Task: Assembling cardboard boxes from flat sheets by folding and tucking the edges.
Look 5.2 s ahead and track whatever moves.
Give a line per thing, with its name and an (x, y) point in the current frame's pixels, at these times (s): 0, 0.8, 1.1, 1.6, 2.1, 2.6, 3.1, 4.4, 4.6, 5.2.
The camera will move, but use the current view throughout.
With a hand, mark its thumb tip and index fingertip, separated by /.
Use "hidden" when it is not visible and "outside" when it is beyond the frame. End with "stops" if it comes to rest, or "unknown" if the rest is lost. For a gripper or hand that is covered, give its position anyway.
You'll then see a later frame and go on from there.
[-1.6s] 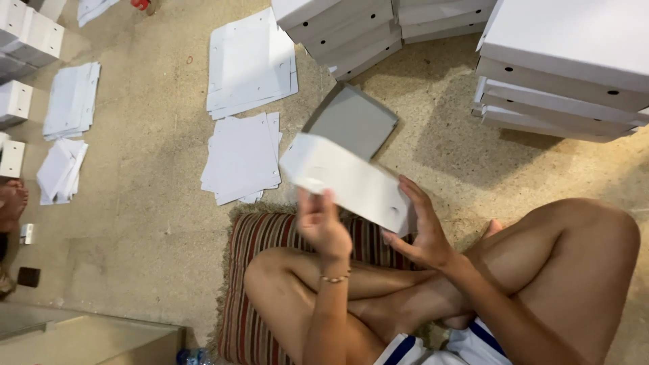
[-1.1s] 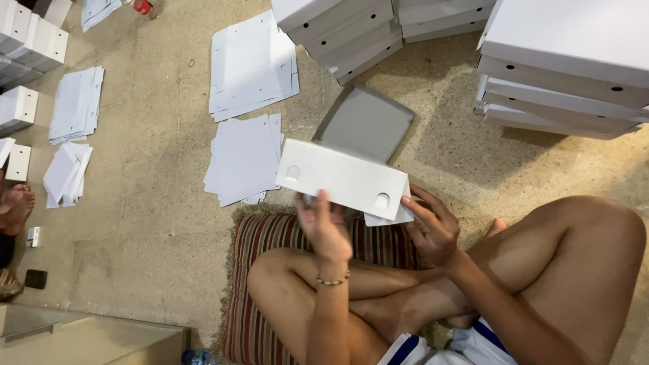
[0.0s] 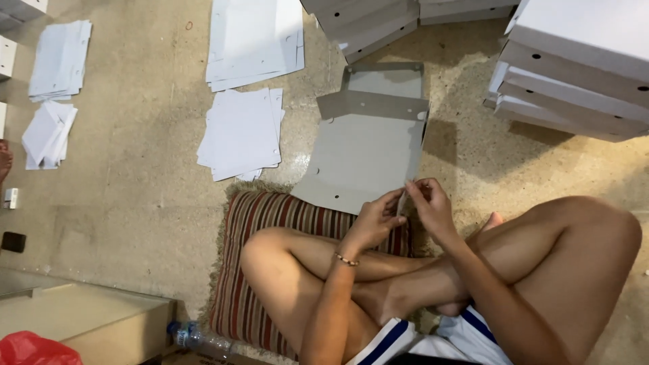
left hand: (409, 219)/(405, 190) (384, 198)/(382, 193) (389, 192)/(388, 189) (393, 192)/(392, 191) (397, 196)/(394, 190) (397, 202)/(396, 191) (395, 198)/(398, 189) (401, 204)/(399, 190) (400, 203)/(398, 191) (396, 195)/(395, 186)
right hand: (408, 182)/(413, 188) (408, 194)/(410, 194) stops

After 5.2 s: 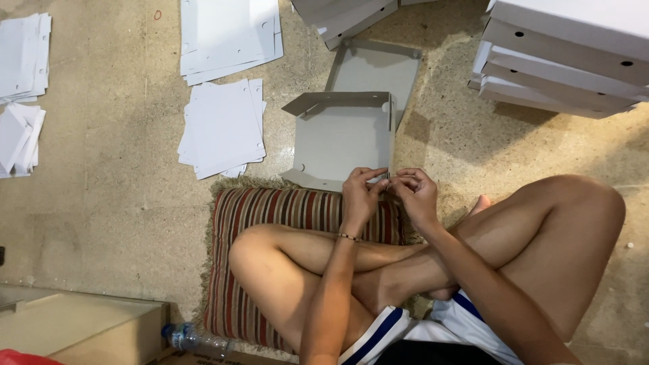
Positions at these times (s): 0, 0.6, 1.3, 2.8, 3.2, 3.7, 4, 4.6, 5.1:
white cardboard box base with holes: (343, 140) (386, 132) (361, 133) (361, 126) (357, 127) (356, 129) (354, 132) (353, 131) (378, 145)
left hand: (385, 180)/(384, 171) (359, 202)/(373, 198) (307, 170)/(284, 156) (374, 178)/(370, 173) (378, 182)/(381, 175) (380, 184)/(383, 177) (384, 185)/(386, 177) (385, 184)/(388, 175) (411, 207)/(408, 197)
right hand: (394, 180)/(398, 173) (451, 143)/(454, 128) (436, 161)/(420, 151) (396, 177)/(403, 160) (390, 182)/(401, 164) (392, 183)/(402, 164) (393, 183)/(401, 163) (391, 181)/(394, 171) (417, 154)/(432, 147)

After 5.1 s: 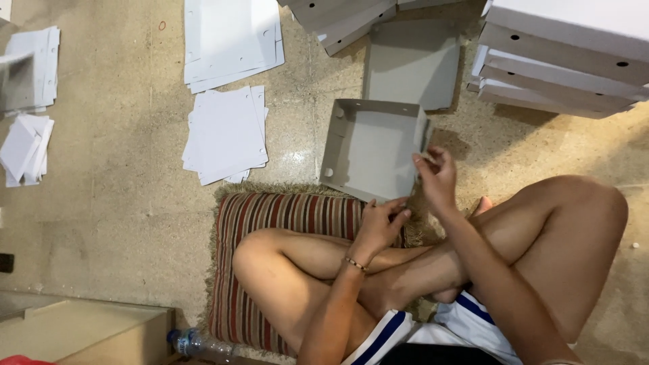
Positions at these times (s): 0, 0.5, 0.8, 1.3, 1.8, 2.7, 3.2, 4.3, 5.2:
white cardboard box base with holes: (373, 149) (356, 156) (352, 150) (359, 147) (359, 144) (365, 143) (360, 149) (387, 130) (277, 135)
white cardboard box lid with grey inside: (412, 64) (412, 64) (412, 64) (412, 64) (412, 64) (412, 64) (412, 64) (412, 64) (413, 149)
left hand: (409, 209)/(406, 200) (400, 161)/(379, 144) (387, 163)/(384, 155) (398, 168)/(397, 157) (395, 170)/(391, 155) (400, 177)/(402, 162) (403, 183)/(410, 163) (379, 184)/(380, 186) (292, 194)/(298, 186)
right hand: (412, 156)/(428, 149) (410, 172)/(412, 154) (407, 175)/(409, 153) (411, 167)/(413, 160) (406, 168)/(409, 162) (412, 167)/(410, 161) (412, 179)/(408, 165) (449, 159)/(452, 155) (467, 169)/(465, 165)

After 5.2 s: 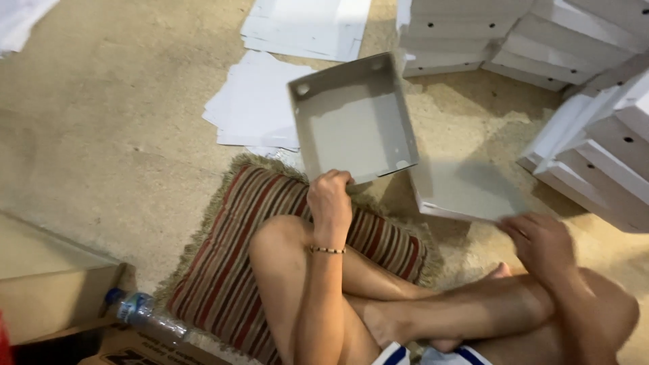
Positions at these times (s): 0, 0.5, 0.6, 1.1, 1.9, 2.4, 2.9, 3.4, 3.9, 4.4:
white cardboard box base with holes: (352, 122) (442, 169) (434, 166) hidden hidden hidden hidden hidden hidden hidden
white cardboard box lid with grey inside: (472, 191) (591, 201) (542, 187) (465, 175) (459, 170) (451, 170) (452, 163) (439, 173) (443, 177) (441, 180)
left hand: (340, 187)/(349, 181) (412, 209)/(420, 207) (408, 208)/(427, 193) (411, 192)/(402, 175) (402, 176)/(393, 172) (396, 188)/(389, 179) (418, 124)/(401, 117) (412, 117)/(406, 124) (428, 126)/(420, 124) (436, 134)/(426, 129)
right hand: (508, 228)/(506, 223) outside (586, 251)/(582, 240) (507, 216)/(503, 212) (491, 208)/(500, 205) (486, 205)/(492, 201) (502, 148)/(514, 145) (497, 144)/(497, 138) (494, 148)/(494, 141) (493, 153)/(496, 149)

